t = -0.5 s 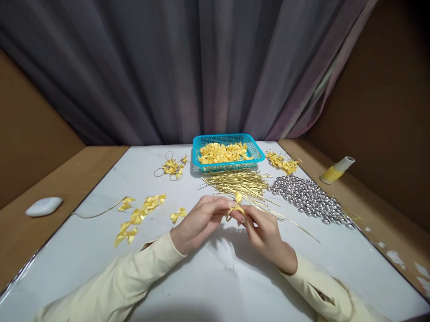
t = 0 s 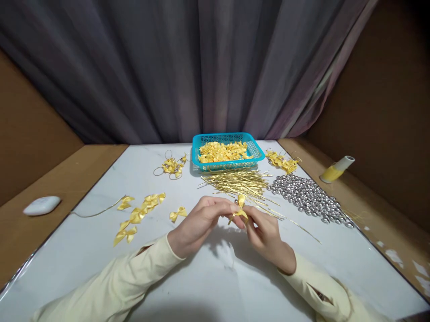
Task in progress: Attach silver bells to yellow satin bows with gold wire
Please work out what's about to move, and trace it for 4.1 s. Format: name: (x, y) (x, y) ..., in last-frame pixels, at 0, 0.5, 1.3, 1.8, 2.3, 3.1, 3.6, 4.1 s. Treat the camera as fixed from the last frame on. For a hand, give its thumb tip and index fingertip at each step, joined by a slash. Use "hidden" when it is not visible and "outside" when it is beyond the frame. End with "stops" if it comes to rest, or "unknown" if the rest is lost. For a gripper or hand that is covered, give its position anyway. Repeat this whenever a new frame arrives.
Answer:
yellow satin bow with bell and gold wire: (241, 208) (242, 211) (244, 216) (239, 208) (243, 217) (236, 203) (240, 212) (232, 212)
left hand: (236, 208)/(244, 223) (240, 211)/(244, 230) (243, 214)/(247, 235) (234, 206)/(240, 226) (243, 216)/(246, 235) (231, 202)/(229, 214) (237, 212)/(241, 226) (232, 209)/(232, 220)
right hand: (247, 217)/(238, 220) (248, 216)/(244, 226) (251, 218)/(249, 231) (242, 220)/(243, 216) (248, 218)/(239, 225) (240, 227)/(237, 224) (246, 228)/(237, 231) (247, 207)/(248, 214)

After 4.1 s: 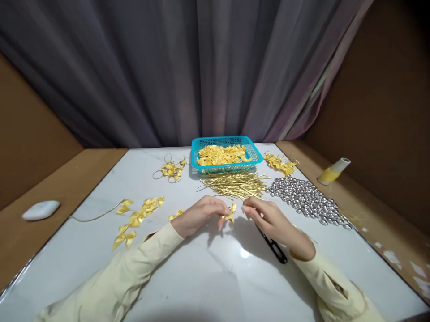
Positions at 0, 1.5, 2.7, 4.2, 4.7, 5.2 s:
yellow satin bow with bell and gold wire: (231, 214) (234, 212) (240, 223) (240, 222) (237, 215) (236, 212)
left hand: (231, 211)/(231, 222) (232, 209)/(230, 217) (239, 220)/(235, 232) (239, 220)/(237, 229) (233, 213)/(233, 226) (235, 211)/(237, 221)
right hand: (245, 209)/(246, 216) (238, 216)/(241, 218) (243, 210)/(254, 226) (252, 205)/(252, 215) (249, 228)/(247, 211) (252, 216)/(252, 204)

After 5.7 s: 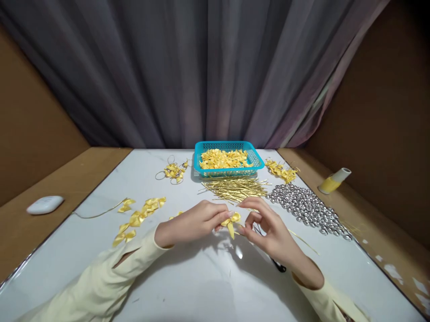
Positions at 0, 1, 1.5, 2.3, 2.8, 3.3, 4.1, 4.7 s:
yellow satin bow with bell and gold wire: (231, 223) (234, 205) (233, 213) (239, 216) (236, 218) (238, 211) stops
left hand: (233, 212)/(222, 230) (230, 206)/(231, 217) (232, 215)/(226, 223) (235, 215)/(236, 223) (231, 214)/(235, 216) (236, 210)/(234, 215) (236, 220)/(234, 227) (228, 203)/(227, 208)
right hand: (242, 228)/(239, 210) (245, 223)/(244, 211) (253, 213)/(251, 205) (245, 221)/(243, 204) (240, 220)/(238, 214) (245, 216)/(244, 213) stops

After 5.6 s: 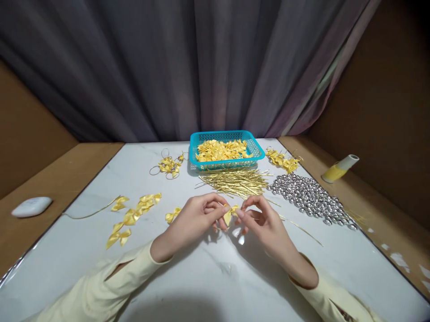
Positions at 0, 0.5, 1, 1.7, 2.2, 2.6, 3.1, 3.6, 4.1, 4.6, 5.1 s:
yellow satin bow with bell and gold wire: (231, 214) (232, 211) (232, 216) (230, 223) (231, 212) (232, 211) (232, 211) (230, 214) (230, 214) (228, 218) (231, 218)
left hand: (231, 207)/(231, 211) (228, 205)/(230, 209) (227, 210)/(236, 211) (228, 215)/(235, 224) (225, 214)/(224, 205) (233, 221)/(226, 214) (234, 216)/(224, 208) (230, 210)/(226, 212) (228, 218)/(225, 221) (230, 205)/(224, 216) (233, 215)/(229, 233)
right hand: (241, 212)/(247, 210) (234, 218)/(235, 221) (235, 218)/(233, 221) (238, 221)/(242, 230) (243, 216)/(240, 223) (246, 217)/(240, 222) (247, 220)/(240, 222) (245, 220)/(239, 225) (246, 223)/(242, 228) stops

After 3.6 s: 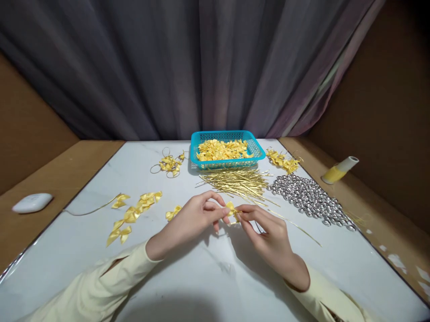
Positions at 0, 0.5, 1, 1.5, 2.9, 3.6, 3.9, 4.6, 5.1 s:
yellow satin bow with bell and gold wire: (231, 213) (231, 213) (229, 216) (231, 217) (232, 223) (235, 215) (235, 212) (233, 222) (233, 226)
left hand: (231, 209)/(227, 210) (229, 216)/(226, 219) (231, 204)/(225, 214) (233, 214)/(229, 231) (232, 221)/(224, 238) (234, 216)/(226, 232) (234, 214)/(230, 232) (233, 223)/(225, 236) (236, 224)/(222, 240)
right hand: (245, 219)/(240, 224) (247, 221)/(242, 226) (247, 224)/(241, 230) (247, 222)/(241, 227) (254, 209)/(251, 209) (249, 238)/(241, 239) (258, 228)/(249, 229) (254, 231)/(242, 236) (252, 233)/(247, 243)

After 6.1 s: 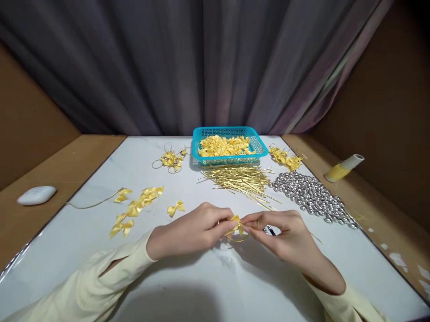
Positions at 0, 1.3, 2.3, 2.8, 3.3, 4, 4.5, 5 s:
yellow satin bow with bell and gold wire: (236, 224) (238, 218) (237, 211) (237, 217) (238, 217) (235, 220) (235, 206) (236, 202)
left hand: (237, 222)/(230, 240) (235, 220)/(232, 235) (233, 213)/(231, 230) (235, 217)/(234, 231) (236, 220)/(237, 234) (235, 217)/(233, 235) (231, 205)/(229, 222) (234, 205)/(235, 217)
right hand: (250, 229)/(252, 241) (252, 224)/(251, 232) (251, 221)/(252, 227) (251, 223)/(249, 231) (249, 221)/(253, 230) (251, 221)/(245, 231) (243, 216)/(242, 219) (245, 212)/(242, 207)

